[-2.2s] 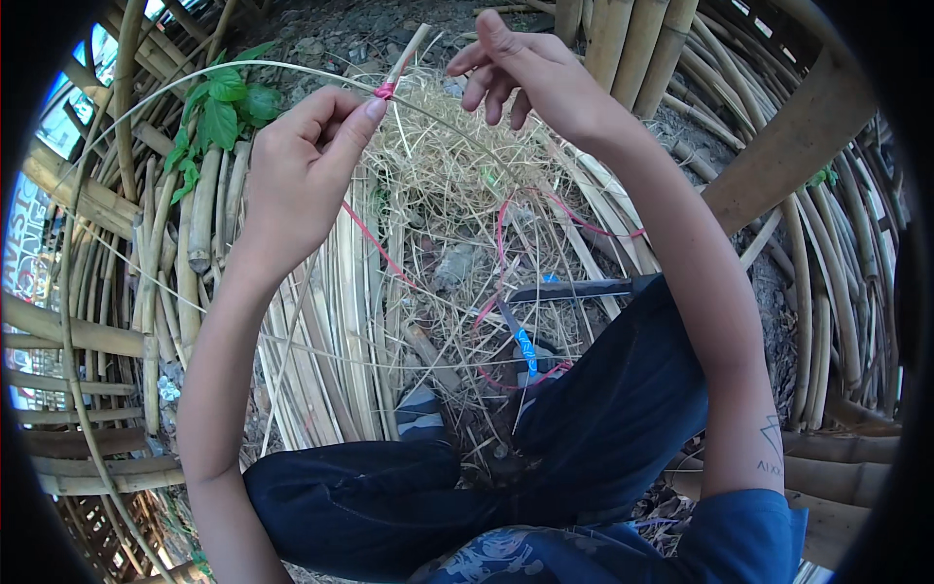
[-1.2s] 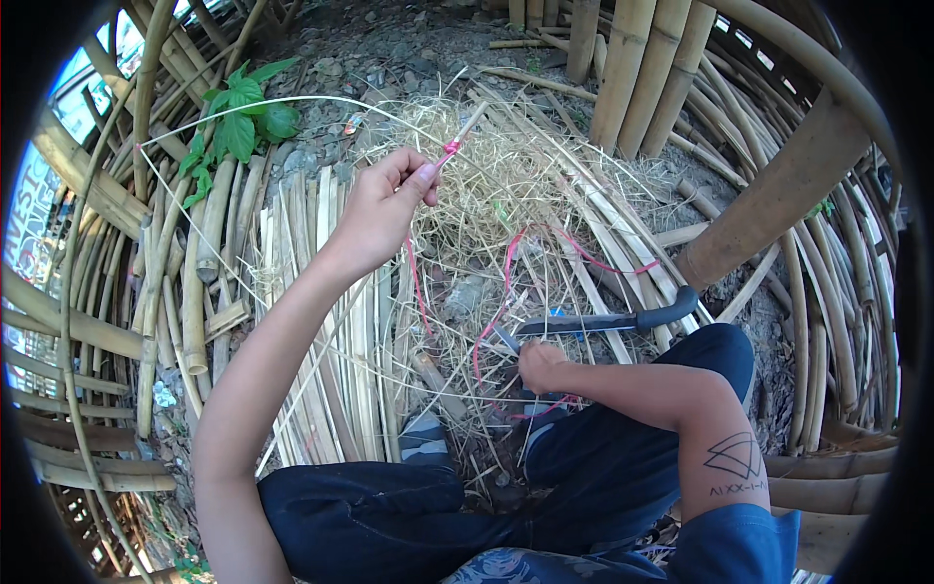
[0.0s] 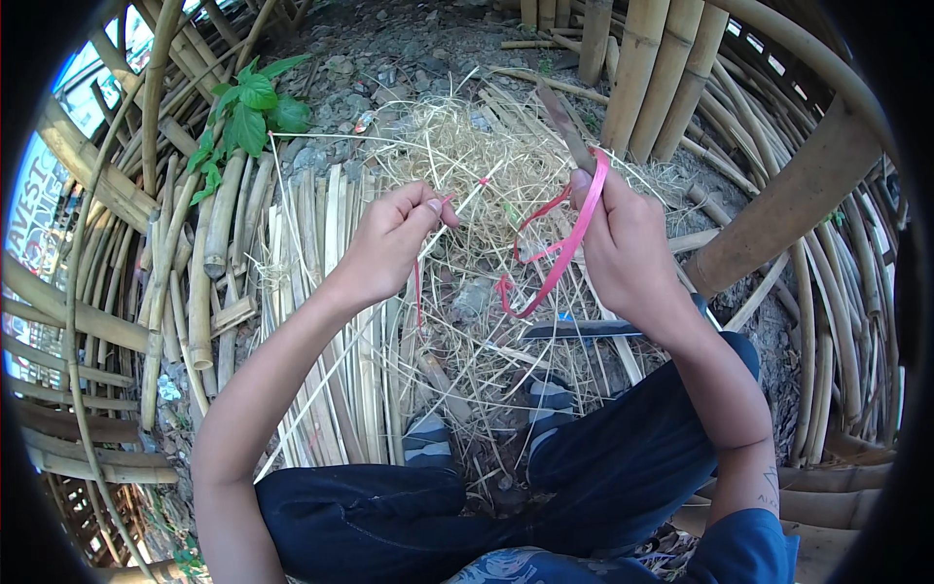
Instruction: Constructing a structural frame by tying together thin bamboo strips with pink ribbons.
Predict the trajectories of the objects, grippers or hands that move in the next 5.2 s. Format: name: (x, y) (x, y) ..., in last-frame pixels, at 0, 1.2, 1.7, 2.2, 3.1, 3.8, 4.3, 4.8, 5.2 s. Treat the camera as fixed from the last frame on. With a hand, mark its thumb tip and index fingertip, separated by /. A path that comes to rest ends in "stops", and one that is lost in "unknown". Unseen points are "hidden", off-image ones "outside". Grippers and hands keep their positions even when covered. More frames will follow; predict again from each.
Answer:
bamboo strip kite frame: (387, 299) (387, 299) (410, 297) (418, 260) hidden hidden outside outside outside
small blue-handled knife: (581, 153) (647, 141) (615, 162) (658, 134) (696, 129) (677, 106) (577, 75) (508, 143) (516, 131)
long pink ribbon: (566, 248) (478, 299) stops
left hand: (436, 204)/(444, 219) (295, 319)/(290, 318) (365, 364)/(361, 363) (330, 334)/(331, 346) (39, 318)/(56, 338) (304, 1)/(324, 22) (376, 35)/(397, 63) (356, 45)/(376, 65) (361, 57)/(379, 77)
right hand: (579, 190)/(585, 200) (640, 144)/(675, 163) (620, 171)/(644, 173) (662, 146)/(677, 153) (694, 123)/(699, 142) (679, 110)/(680, 111) (580, 68)/(585, 76) (496, 141)/(514, 144) (502, 135)/(519, 141)

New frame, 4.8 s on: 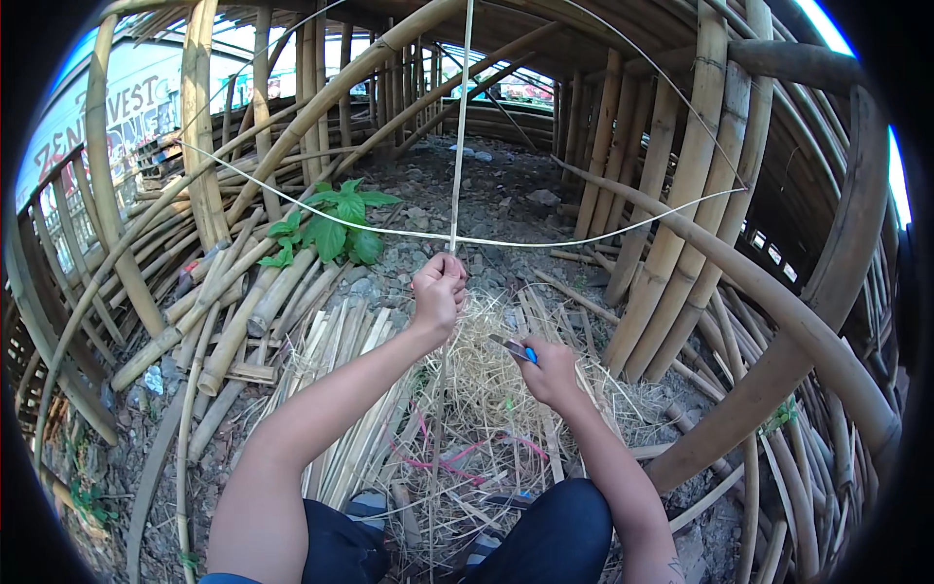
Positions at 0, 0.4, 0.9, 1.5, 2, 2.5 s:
bamboo strip kite frame: (458, 161) (458, 165) (458, 165) (457, 177) (447, 189) (432, 158)
small blue-handled knife: (521, 352) (528, 346) (624, 398) (566, 459) (527, 493) hidden
left hand: (453, 253)/(460, 273) (452, 259)/(457, 279) (448, 258)/(457, 278) (459, 269)/(463, 287) (451, 267)/(456, 284) (433, 232)/(442, 251)
right hand: (514, 349)/(525, 354) (518, 348)/(527, 354) (607, 390)/(598, 405) (479, 478)/(482, 485) (497, 514)/(501, 517) (541, 523)/(548, 523)

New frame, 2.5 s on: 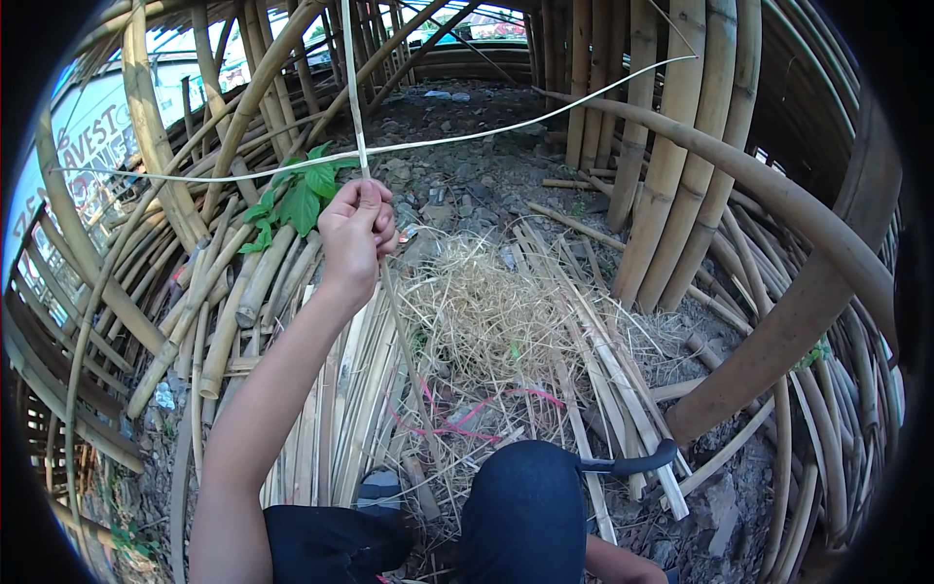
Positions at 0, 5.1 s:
right hand: (562, 482)/(570, 480) (640, 580)/outside

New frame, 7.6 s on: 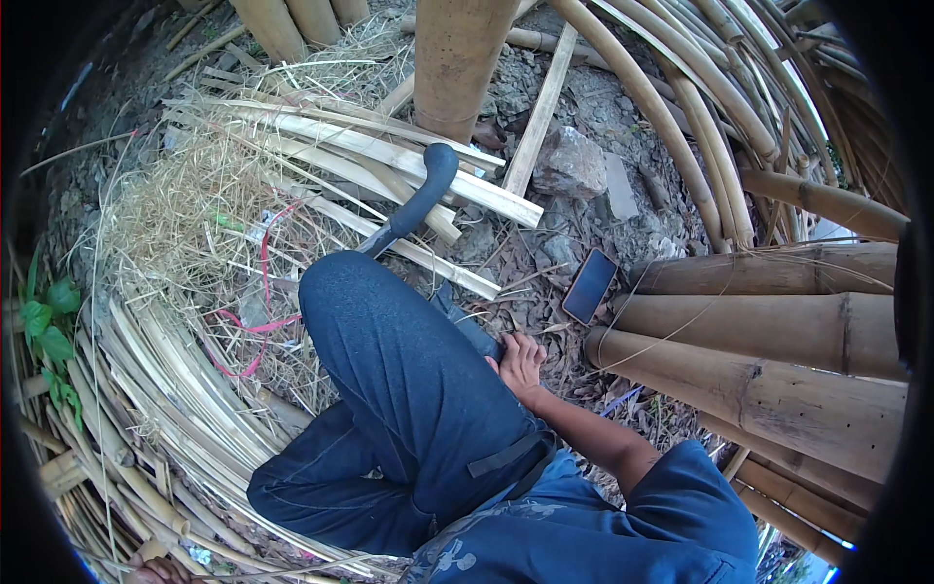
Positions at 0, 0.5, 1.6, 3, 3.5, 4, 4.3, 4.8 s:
bamboo strip kite frame: (102, 394) (59, 467) (163, 428) (167, 500) (196, 514) (215, 493) (224, 502) (224, 502)
right hand: (487, 359)/(507, 332) (374, 405)/(381, 309) (340, 362)/(329, 323) (297, 369)/(297, 349) (281, 336)/(284, 328) (287, 327)/(288, 325) (277, 343)/(276, 333) (256, 344)/(280, 334)

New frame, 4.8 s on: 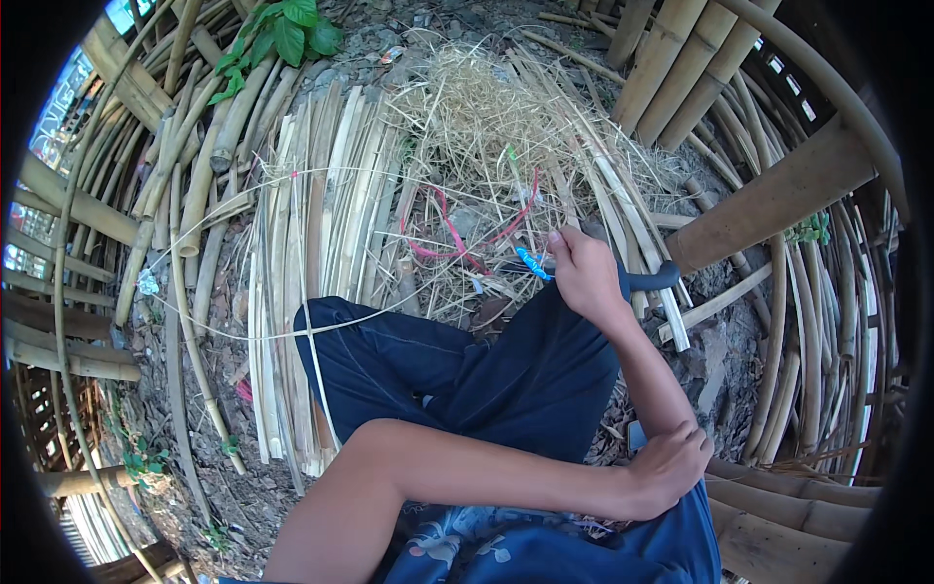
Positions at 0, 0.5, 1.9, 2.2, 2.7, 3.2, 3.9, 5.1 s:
long pink ribbon: (467, 251) (486, 238) (525, 329) (560, 344) (503, 323) (492, 373) (519, 376) (515, 383)
left hand: (680, 475)/(697, 455) (479, 236)/(469, 239) (375, 474)/(375, 471) (378, 486)/(378, 480) (510, 321)/(525, 321) (499, 322)/(510, 322) (525, 364)/(531, 367) (521, 358)/(521, 355)
right hand: (555, 236)/(560, 249) (604, 225)/(646, 219) (656, 164)/(643, 163) (756, 190)/(743, 181) (509, 373)/(496, 373) (507, 388)/(496, 372) (542, 352)/(541, 343) (543, 365)/(542, 364)

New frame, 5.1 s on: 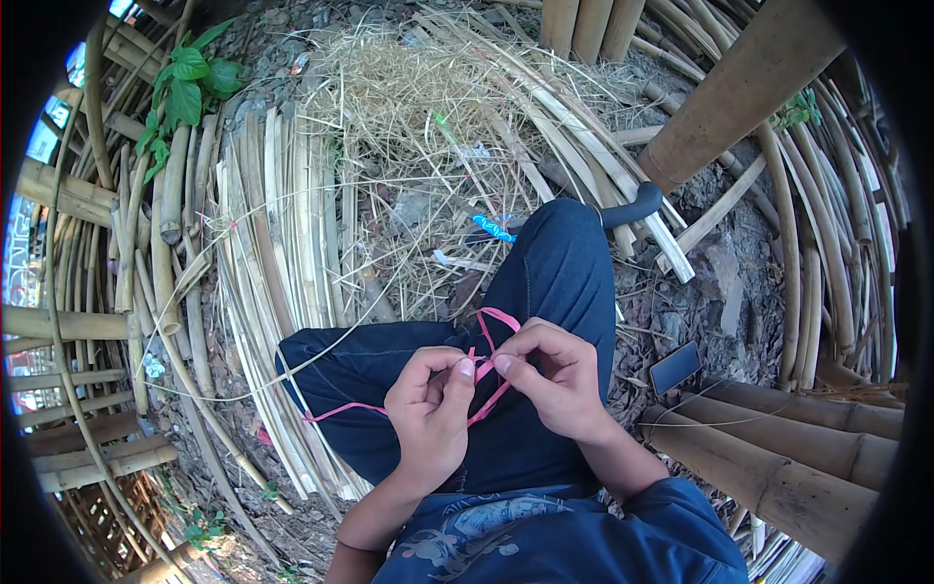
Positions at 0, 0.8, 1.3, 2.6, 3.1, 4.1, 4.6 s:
long pink ribbon: (485, 383) (472, 373) (468, 373) (379, 468) (370, 486) (260, 367) (339, 395)
left hand: (470, 363)/(470, 359) (396, 342)/(412, 339) (376, 356)/(388, 354) (108, 477)/(118, 487) (78, 447)/(83, 447) (113, 475)/(129, 486) (156, 497)/(169, 510)
right hand: (501, 363)/(500, 361) (527, 325)/(518, 324) (553, 314)/(547, 319) (789, 264)/(798, 257) (516, 279)/(528, 228) (578, 193)/(598, 222) (660, 172)/(665, 180)

